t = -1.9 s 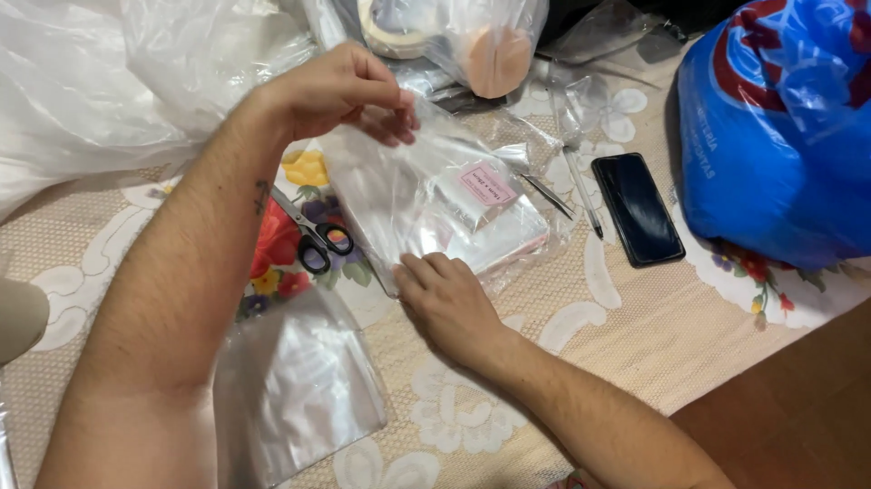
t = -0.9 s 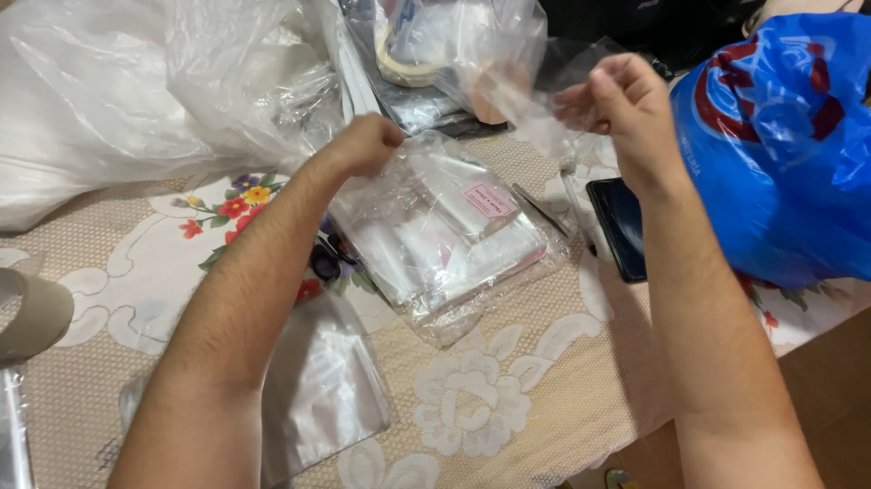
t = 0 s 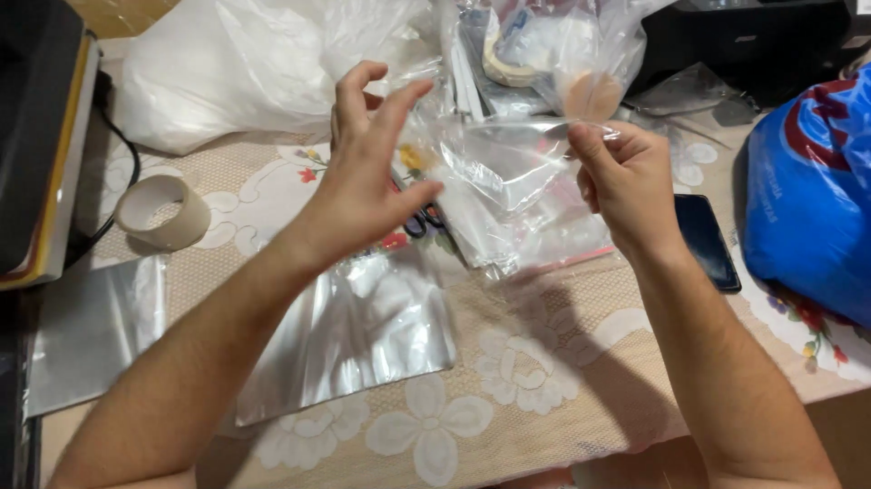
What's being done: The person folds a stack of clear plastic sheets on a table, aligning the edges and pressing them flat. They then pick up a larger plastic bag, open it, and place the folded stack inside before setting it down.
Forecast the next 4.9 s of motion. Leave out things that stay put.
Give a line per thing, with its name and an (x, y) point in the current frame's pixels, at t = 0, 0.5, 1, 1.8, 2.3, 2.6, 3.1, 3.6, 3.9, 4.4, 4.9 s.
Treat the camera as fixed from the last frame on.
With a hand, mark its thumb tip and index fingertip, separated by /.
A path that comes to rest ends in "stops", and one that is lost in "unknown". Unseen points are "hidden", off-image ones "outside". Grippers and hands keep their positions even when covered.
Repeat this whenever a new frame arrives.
clear plastic bag: (506, 183) (288, 258) (247, 272) (265, 278) (295, 300) (296, 294) (311, 315) (427, 410) stops
left hand: (438, 185)/(432, 90) (254, 171)/(231, 178) (179, 175)/(181, 190) (238, 322)/(179, 199) (246, 320)/(240, 241) (217, 325)/(226, 225) (233, 335)/(240, 220) (278, 321)/(276, 270) (288, 305)/(274, 268) (285, 318)/(280, 272) (304, 298)/(313, 271)
right hand: (574, 125)/(573, 160) (457, 213)/(470, 211) (491, 159)/(473, 152) (491, 189)/(468, 194) (487, 210)/(471, 212) (487, 192)/(478, 202) (474, 213)/(462, 226) (545, 273)/(576, 241) (362, 380)/(352, 358) (345, 386)/(347, 359) (343, 385)/(347, 361)

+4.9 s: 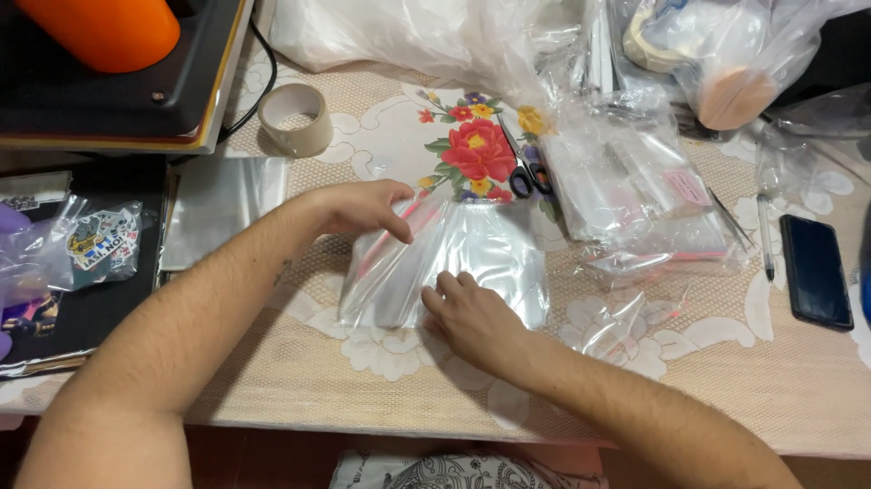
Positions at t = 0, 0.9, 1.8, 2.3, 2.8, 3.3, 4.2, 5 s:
stack of clear plastic sheets: (442, 261) (439, 264) (493, 263) (492, 250) (481, 235) (446, 215) (447, 182) (449, 203)
left hand: (407, 233)/(413, 211) (371, 230)/(368, 203) (508, 208)/(498, 186) (443, 226)/(423, 196) (465, 225)/(457, 215) (439, 226)/(426, 205) (447, 239)/(425, 200) (437, 239)/(410, 170)
right hand: (430, 321)/(435, 301) (445, 294)/(430, 271) (501, 222)/(494, 238) (507, 249)/(511, 240) (482, 226)/(485, 216) (450, 211)/(458, 194) (446, 218)/(451, 196) (464, 231)/(481, 215)

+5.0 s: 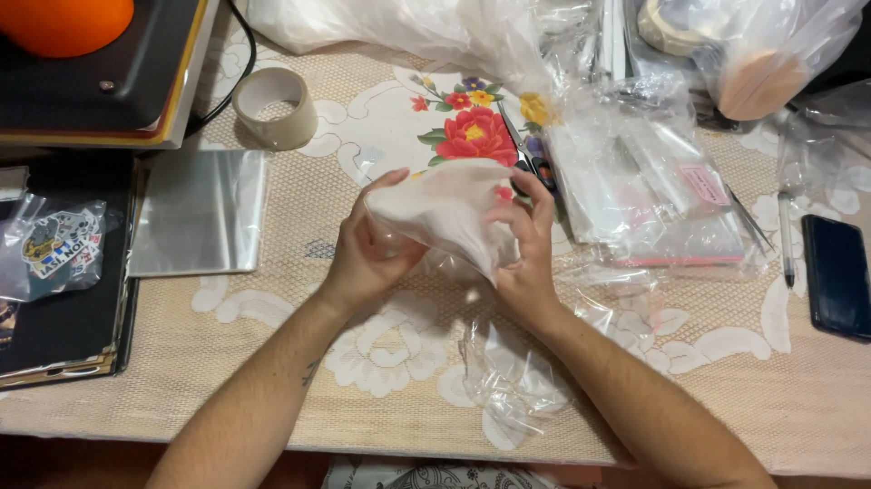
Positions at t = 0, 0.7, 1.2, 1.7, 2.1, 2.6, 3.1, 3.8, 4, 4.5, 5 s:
stack of clear plastic sheets: (444, 215) (443, 225) (442, 207) (410, 186) (404, 188) (406, 196) (439, 208) (457, 241) (461, 244) (452, 261) (455, 268)
left hand: (432, 247)/(402, 170) (417, 253)/(387, 192) (430, 244)/(412, 201) (407, 205)/(408, 199) (414, 203)/(414, 185) (418, 209)/(415, 202) (370, 195)/(384, 181) (423, 227)/(420, 216) (426, 223)/(429, 220) (418, 234)/(417, 183) (427, 224)/(426, 203)
right hand: (462, 239)/(481, 223) (466, 242)/(475, 220) (473, 225)/(480, 220) (395, 172)/(444, 122) (472, 111)/(407, 163) (413, 218)/(422, 206) (460, 217)/(458, 212) (467, 246)/(480, 233) (473, 249)/(473, 233) (478, 271)/(482, 255) (477, 261)/(481, 252)

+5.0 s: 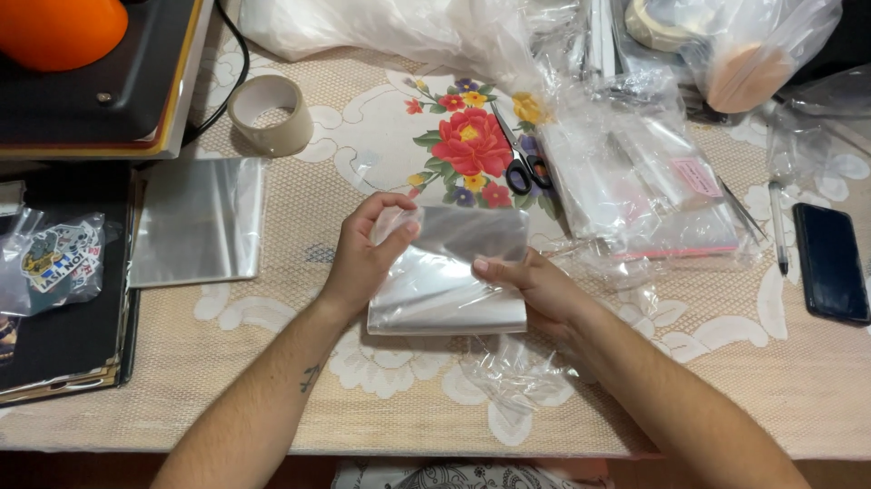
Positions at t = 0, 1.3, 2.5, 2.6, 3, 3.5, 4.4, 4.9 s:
clear plastic bag: (528, 356) (569, 307) (465, 243) (463, 239) (474, 229) (480, 219) (450, 209) (434, 205)
stack of clear plastic sheets: (449, 269) (820, 213) (571, 203) (572, 201) (573, 205) (581, 200) (572, 211) (531, 264)
left hand: (419, 226)/(418, 206) (478, 332)/(492, 321) (502, 324)/(499, 318) (496, 319)/(497, 317) (504, 280)/(497, 267) (520, 280)/(529, 263) (499, 246)/(496, 214) (478, 297)/(494, 234)
right hand: (470, 260)/(475, 252) (807, 259)/(816, 254) (585, 237)/(586, 249) (588, 235)/(589, 247) (596, 237)/(593, 251) (600, 234)/(597, 244) (596, 248)/(604, 244) (565, 289)/(571, 254)

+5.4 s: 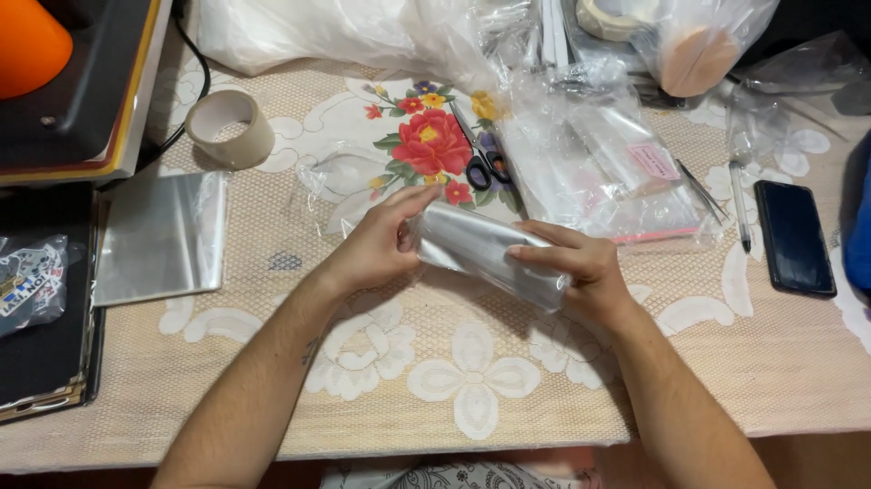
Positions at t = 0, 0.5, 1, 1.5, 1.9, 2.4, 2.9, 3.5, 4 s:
clear plastic bag: (361, 193) (361, 189) (377, 179) (360, 185) (353, 196) (338, 200) (368, 199) (453, 212) (454, 229)
stack of clear plastic sheets: (490, 254) (483, 254) (486, 241) (529, 206) (497, 227) (483, 239) (479, 247) (475, 242) (472, 237)
left hand: (415, 253)/(443, 187) (408, 250)/(449, 194) (408, 255)/(461, 191) (418, 219)/(434, 163) (462, 247)/(456, 194) (414, 243)/(435, 172) (423, 251)/(470, 198) (513, 284)/(563, 224) (532, 292)/(580, 228)
right hand: (520, 276)/(510, 251) (511, 273)/(482, 263) (518, 258)/(495, 247) (568, 231)/(583, 206) (526, 255)/(540, 226) (506, 259)/(510, 227) (492, 269)/(494, 239) unknown

